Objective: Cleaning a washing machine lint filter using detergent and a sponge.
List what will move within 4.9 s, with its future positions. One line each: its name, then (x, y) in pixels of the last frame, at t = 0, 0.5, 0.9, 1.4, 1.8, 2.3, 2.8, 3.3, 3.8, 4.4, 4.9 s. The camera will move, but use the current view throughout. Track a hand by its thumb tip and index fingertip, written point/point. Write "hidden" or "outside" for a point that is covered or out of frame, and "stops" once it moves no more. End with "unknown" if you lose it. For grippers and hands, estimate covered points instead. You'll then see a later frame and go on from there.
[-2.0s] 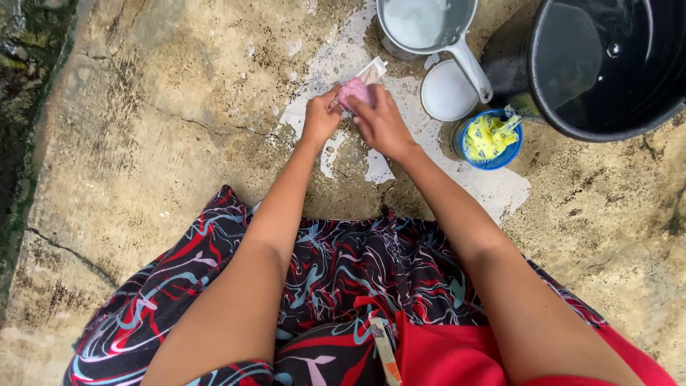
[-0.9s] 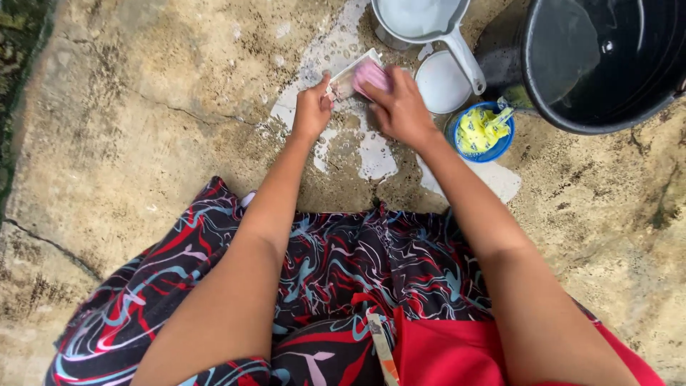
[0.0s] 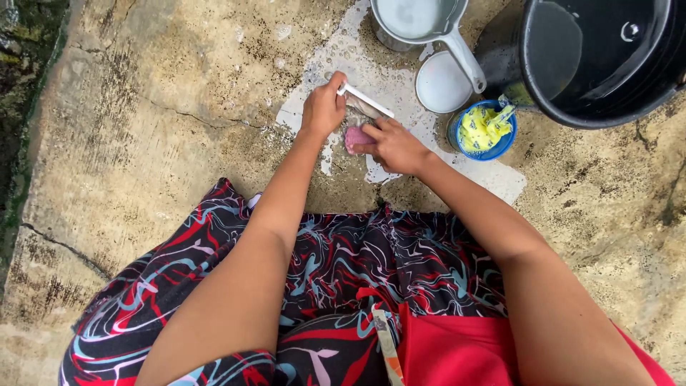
white mesh lint filter: (366, 103) (354, 104) (355, 101) (355, 107) (357, 111) (361, 113) (366, 118) (364, 114) (358, 105) (365, 115) (365, 117)
pink scrub brush: (361, 139) (368, 90) (399, 100) (364, 93) (357, 87) (357, 91) (364, 98) (368, 96) (377, 106) (365, 87) (367, 91)
left hand: (339, 103)/(345, 87) (348, 95)/(357, 80) (334, 92)/(339, 77) (336, 88)/(339, 78) (339, 93)/(342, 79) (335, 92)/(342, 79) (337, 99)/(345, 83) (338, 94)/(344, 80) stops
right hand: (380, 154)/(355, 146) (375, 111)/(359, 90) (410, 128)/(394, 117) (377, 113)/(360, 92) (373, 114)/(352, 99) (388, 124)/(358, 111) (388, 124)/(376, 114) (394, 129)/(382, 120) (391, 134)/(368, 127) (381, 112)/(352, 108) (383, 114)/(364, 111)

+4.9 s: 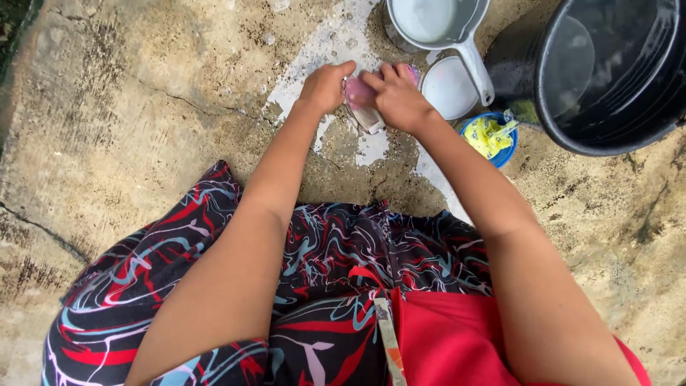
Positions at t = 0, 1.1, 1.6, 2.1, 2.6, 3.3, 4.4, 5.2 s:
white mesh lint filter: (366, 115) (361, 112) (357, 105) (355, 91) (369, 87) (377, 86) (376, 80) (363, 90)
pink scrub brush: (370, 88) (371, 94) (373, 100) (375, 100) (420, 96) (410, 108) (387, 110) (385, 73)
left hand: (339, 87)/(351, 73) (338, 89)/(349, 72) (343, 91)/(348, 72) (345, 91)/(348, 74) (340, 86)/(335, 77) (346, 107)/(365, 73) (355, 86)/(352, 81) (359, 100)/(342, 96)
right hand: (384, 113)/(366, 108) (385, 102)/(357, 97) (384, 111)/(359, 105) (376, 112)/(366, 102) (421, 109)/(412, 73) (415, 126)/(406, 88) (397, 128)/(373, 76) (378, 92)/(387, 61)

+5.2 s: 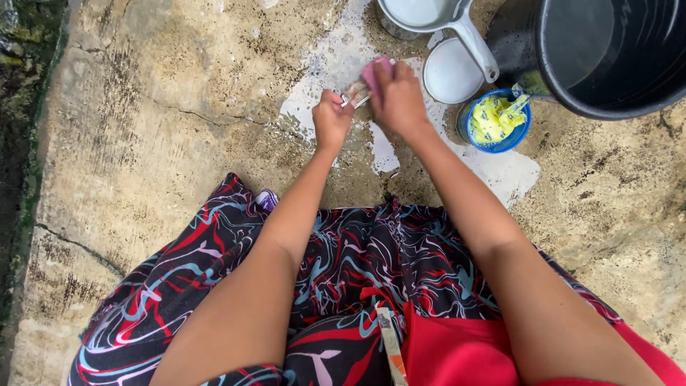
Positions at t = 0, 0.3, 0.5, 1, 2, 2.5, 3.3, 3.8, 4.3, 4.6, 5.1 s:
white mesh lint filter: (358, 93) (360, 91) (357, 92) (356, 87) (364, 78) (362, 88) (361, 87) (358, 82) (348, 89) (352, 100) (339, 82)
pink scrub brush: (376, 74) (382, 67) (377, 70) (397, 74) (361, 98) (385, 83) (402, 76) (364, 131) (369, 91) (384, 84) (355, 94)
left hand: (355, 103)/(338, 101) (350, 101)/(342, 101) (348, 97)/(337, 99) (339, 82)/(324, 64) (349, 104)/(345, 103) (346, 106)/(345, 106) (343, 110)/(343, 108) (342, 104)/(342, 103) (334, 97)/(334, 93) (329, 86)/(340, 83) (346, 109)/(342, 109)
right hand: (372, 94)/(377, 62) (371, 87)/(376, 59) (373, 94)/(381, 61) (396, 88)/(403, 57) (367, 112)/(363, 84) (373, 114)/(368, 93) (383, 96)/(375, 81) (373, 149)/(354, 139) (372, 115)/(364, 93) (386, 102)/(378, 67) (361, 116)/(347, 90)

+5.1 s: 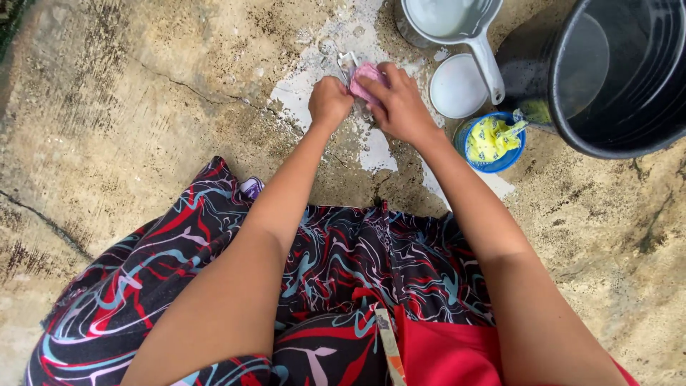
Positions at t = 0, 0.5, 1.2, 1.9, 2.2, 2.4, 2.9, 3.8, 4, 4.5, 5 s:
white mesh lint filter: (347, 69) (361, 63) (351, 75) (348, 73) (348, 55) (350, 71) (351, 72) (344, 75) (344, 78) (350, 55) (351, 60)
pink scrub brush: (368, 84) (369, 80) (367, 53) (368, 67) (389, 66) (382, 52) (376, 65) (370, 69) (359, 76) (345, 73) (362, 65)
left hand: (351, 98)/(347, 97) (345, 87)/(352, 65) (343, 85)/(347, 72) (335, 72)/(346, 44) (331, 68)/(318, 47) (355, 104)/(331, 79) (336, 97)/(337, 69) (333, 91)/(335, 64) (334, 92)/(335, 68) (328, 80)/(328, 54) (330, 85)/(334, 58)
right hand: (371, 108)/(360, 79) (371, 107)/(358, 85) (365, 78)/(360, 49) (365, 61)/(372, 34) (384, 56)/(385, 30) (374, 67)/(380, 28) (365, 98)/(359, 69) (362, 96)/(358, 66) (358, 96)/(355, 68) (344, 92)/(343, 72) (356, 99)/(347, 67)

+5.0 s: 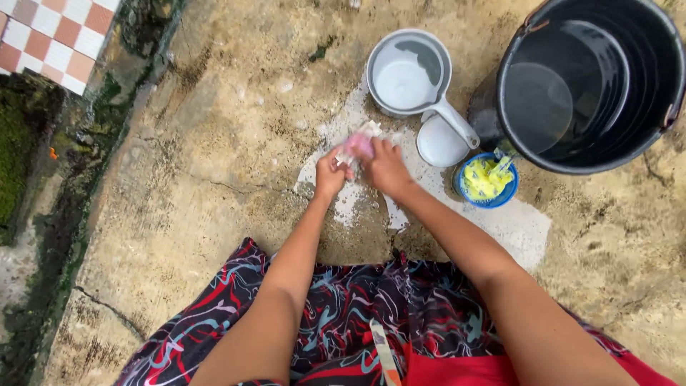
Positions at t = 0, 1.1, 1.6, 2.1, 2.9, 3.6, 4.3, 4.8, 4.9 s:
white mesh lint filter: (358, 143) (345, 135) (336, 109) (350, 112) (366, 80) (352, 88) (356, 87) (368, 86) (360, 92)
pink scrub brush: (359, 147) (377, 146) (389, 160) stops
left hand: (344, 165)/(344, 144) (332, 151)/(337, 135) (328, 136)/(313, 112) (330, 108)/(333, 106) (346, 94)/(343, 82) (350, 93)/(364, 92) (362, 117)/(353, 90) (366, 102)/(362, 98) (362, 100)/(359, 96)
right hand: (364, 172)/(353, 150) (380, 160)/(377, 130) (413, 59)/(407, 67) (411, 58)/(407, 57) (356, 93)/(354, 93) (366, 80)/(368, 85) (351, 92)/(358, 96) (367, 96)/(368, 88) (376, 96)/(376, 87)

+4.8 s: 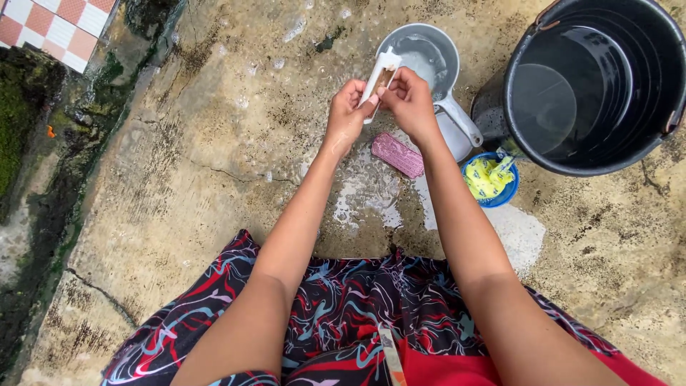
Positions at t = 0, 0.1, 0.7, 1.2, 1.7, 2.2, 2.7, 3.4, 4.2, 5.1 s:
white mesh lint filter: (379, 80) (372, 87) (377, 84) (374, 90) (373, 91) (358, 74) (360, 85) (358, 89) (350, 145) (371, 144)
pink scrub brush: (398, 154) (398, 154) (398, 154) (398, 154) (398, 154) (398, 154) (398, 154) (398, 154) (398, 154) (378, 110)
left hand: (377, 97)/(373, 92) (373, 94)/(370, 90) (371, 85)/(379, 83) (369, 94)/(380, 89) (354, 77)/(372, 66) (348, 74)/(349, 51) (357, 80)/(356, 58) (347, 77)/(351, 63) (345, 128)/(343, 130) (367, 155)/(367, 157)
right hand: (378, 91)/(380, 83) (387, 91)/(388, 82) (382, 94)/(385, 94) (392, 94)/(391, 90) (394, 84)/(395, 85) (383, 89)/(384, 83) (384, 100)/(386, 96) (389, 99)/(393, 94) (357, 168)/(361, 161) (370, 127)/(364, 107)

